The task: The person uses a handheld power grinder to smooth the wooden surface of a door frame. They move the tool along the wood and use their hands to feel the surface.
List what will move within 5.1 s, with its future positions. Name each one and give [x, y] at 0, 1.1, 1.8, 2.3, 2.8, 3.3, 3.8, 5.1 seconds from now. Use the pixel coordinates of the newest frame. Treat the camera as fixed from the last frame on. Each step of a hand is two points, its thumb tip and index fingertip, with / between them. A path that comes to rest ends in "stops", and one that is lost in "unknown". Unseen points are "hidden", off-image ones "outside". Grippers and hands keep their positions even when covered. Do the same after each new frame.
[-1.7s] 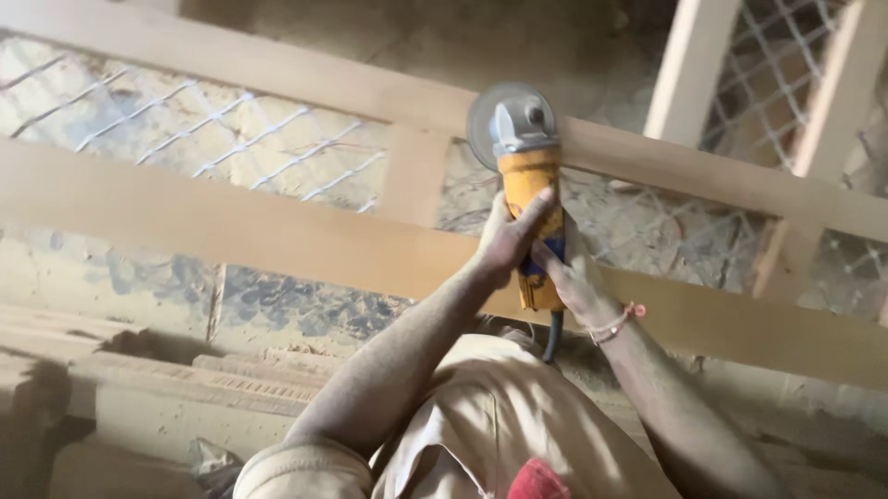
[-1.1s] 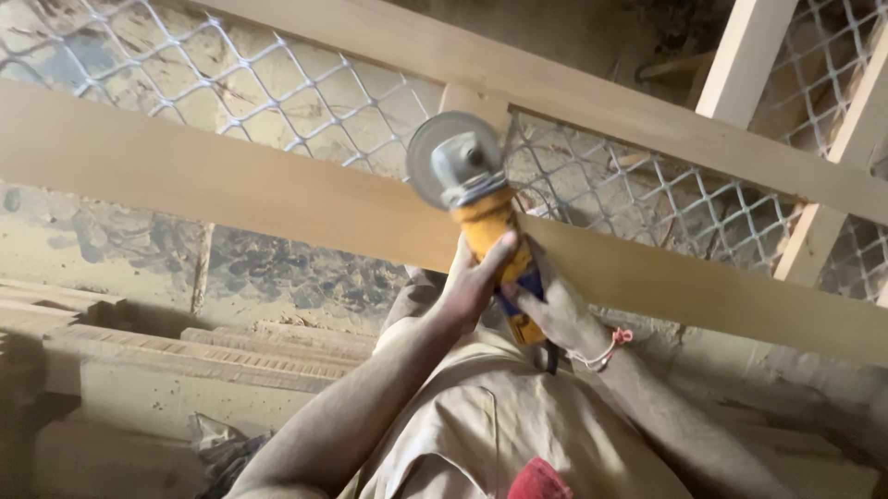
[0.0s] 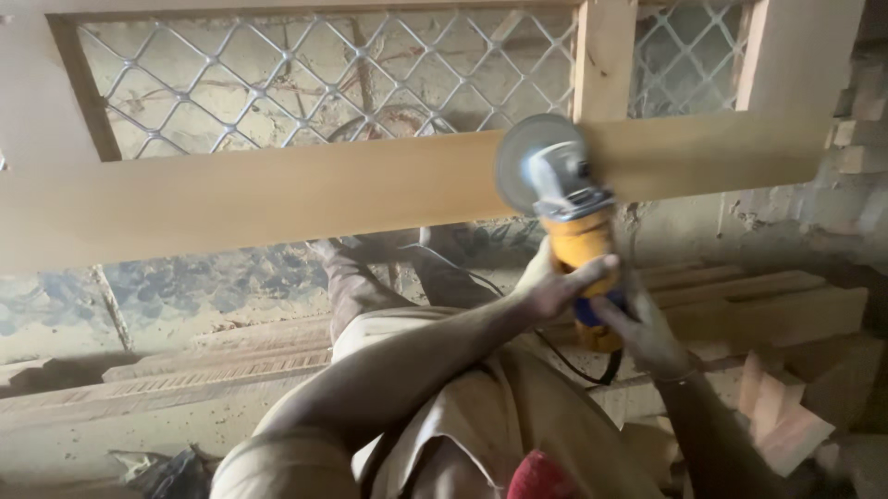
orange and blue angle grinder: [577, 236] [508, 221] [130, 169] outside outside outside outside [478, 71]
left hand: [610, 261]/[592, 231] [197, 218]/[69, 168] [131, 200]/[171, 186] outside outside outside outside [496, 95]/[485, 94]
right hand: [597, 298]/[603, 252] [517, 289]/[523, 245] [198, 239]/[189, 180] [58, 127]/[36, 53] outside outside outside [476, 146]/[492, 107]

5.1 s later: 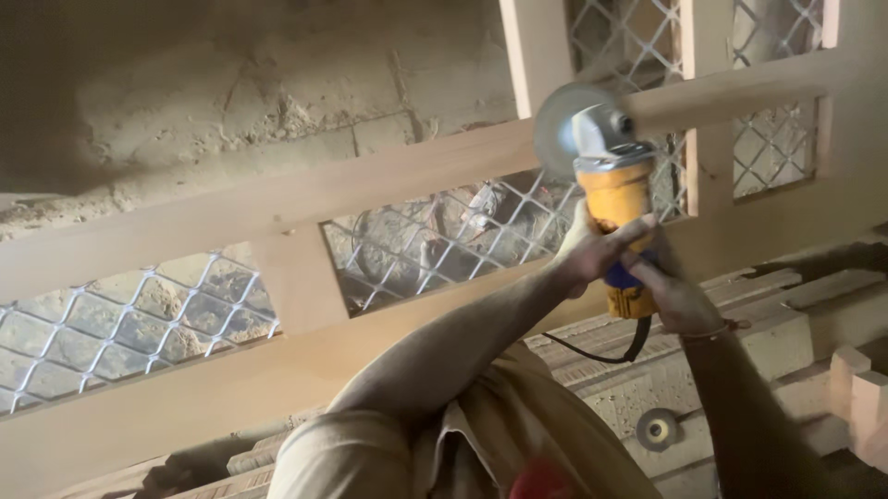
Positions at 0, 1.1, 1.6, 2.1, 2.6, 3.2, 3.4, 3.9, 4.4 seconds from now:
orange and blue angle grinder: [616, 195] [545, 213] [353, 269] [402, 389] [598, 337] [815, 265] [885, 230] [855, 117] [605, 179]
left hand: [648, 221]/[616, 206] [370, 286]/[299, 206] [383, 409]/[350, 353] [425, 418]/[435, 398] [633, 370]/[628, 356] [745, 273]/[715, 211] [747, 259]/[716, 184] [825, 256]/[753, 218] [650, 194]/[615, 184]
right hand: [628, 256]/[629, 219] [549, 278]/[553, 230] [381, 335]/[391, 279] [437, 440]/[438, 375] [618, 393]/[616, 348] [816, 307]/[801, 288] [877, 278]/[870, 253] [845, 171]/[830, 150] [638, 232]/[629, 181]

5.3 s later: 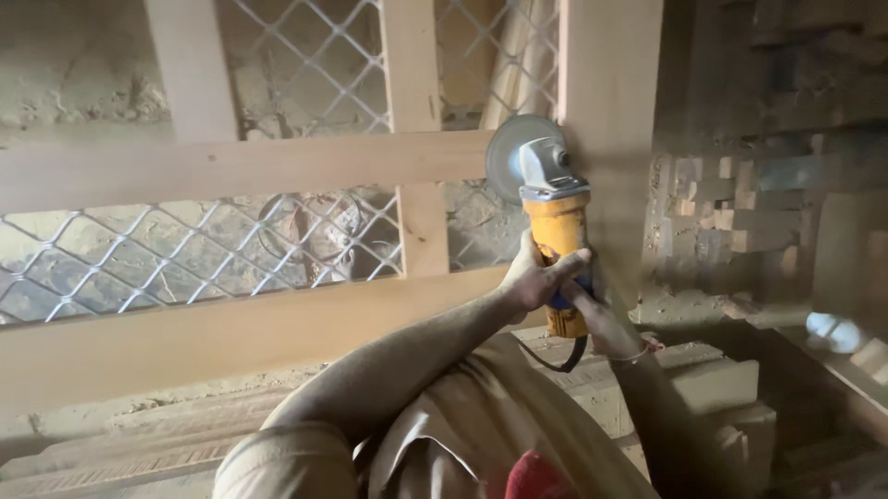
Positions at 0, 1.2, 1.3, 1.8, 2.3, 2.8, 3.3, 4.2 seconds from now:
orange and blue angle grinder: [556, 226] [461, 270] [463, 303] [493, 371] [625, 262] [503, 208] [486, 366] [563, 230]
left hand: [587, 254]/[555, 232] [484, 300]/[470, 286] [490, 326]/[470, 303] [504, 423]/[492, 416] [466, 269]/[434, 188] [500, 322]/[459, 277] [512, 394]/[500, 402] [590, 252]/[557, 235]
right hand: [566, 281]/[569, 249] [473, 334]/[479, 275] [472, 368]/[481, 307] [484, 434]/[506, 376] [601, 318]/[615, 286] [505, 278]/[528, 225] [489, 430]/[513, 361] [565, 286]/[578, 242]

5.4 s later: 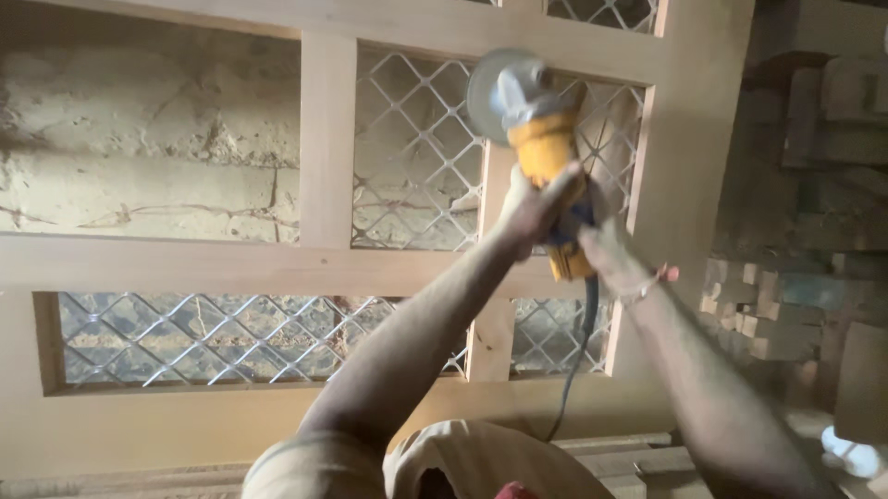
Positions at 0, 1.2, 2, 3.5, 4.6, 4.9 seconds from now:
orange and blue angle grinder: [545, 150] [679, 346] [370, 267] [531, 350] [638, 404] [627, 471]
left hand: [574, 167]/[547, 161] [701, 380]/[653, 358] [389, 288]/[388, 264] [559, 378]/[538, 340] [675, 440]/[636, 403] outside/[624, 471]
right hand: [556, 209]/[562, 174] [662, 394]/[660, 368] [403, 329]/[409, 271] [542, 407]/[557, 365] [641, 466]/[645, 429] outside/[641, 483]

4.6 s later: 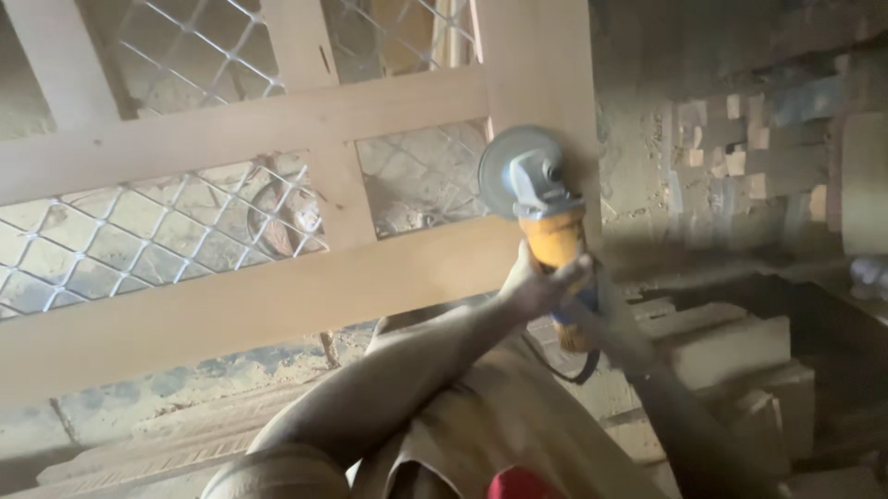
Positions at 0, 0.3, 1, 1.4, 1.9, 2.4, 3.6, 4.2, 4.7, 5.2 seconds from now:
orange and blue angle grinder: [552, 237] [568, 319] outside outside [620, 144] [595, 298] [540, 317] [270, 352] outside [189, 414]
left hand: [590, 260]/[557, 239] [597, 351]/[567, 320] outside outside [654, 153]/[615, 155] [620, 321]/[588, 297] [569, 341]/[543, 313] [275, 379]/[279, 348] outside [261, 483]/[278, 400]
right hand: [563, 302]/[570, 265] [579, 376]/[592, 331] [598, 41]/[585, 23] outside [634, 199]/[642, 154] [598, 350]/[601, 313] [555, 375]/[561, 333] [320, 397]/[312, 338] [49, 435]/[71, 387] [269, 480]/[248, 412]

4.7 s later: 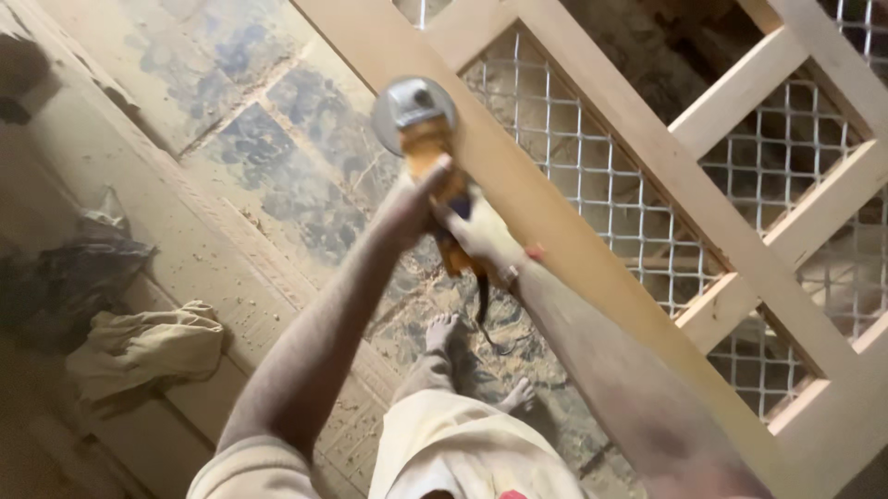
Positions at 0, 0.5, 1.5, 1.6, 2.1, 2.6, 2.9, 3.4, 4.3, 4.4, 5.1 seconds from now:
orange and blue angle grinder: [429, 155] [680, 334] outside outside outside outside [860, 422] outside outside outside outside
left hand: [444, 163]/[447, 156] [615, 409]/[614, 367] [874, 460]/[864, 389] [862, 447]/[832, 380] [861, 455]/[792, 451] outside outside outside outside outside outside
right hand: [435, 205]/[453, 194] [679, 424]/[659, 364] outside outside outside outside outside/[884, 404] outside outside outside outside

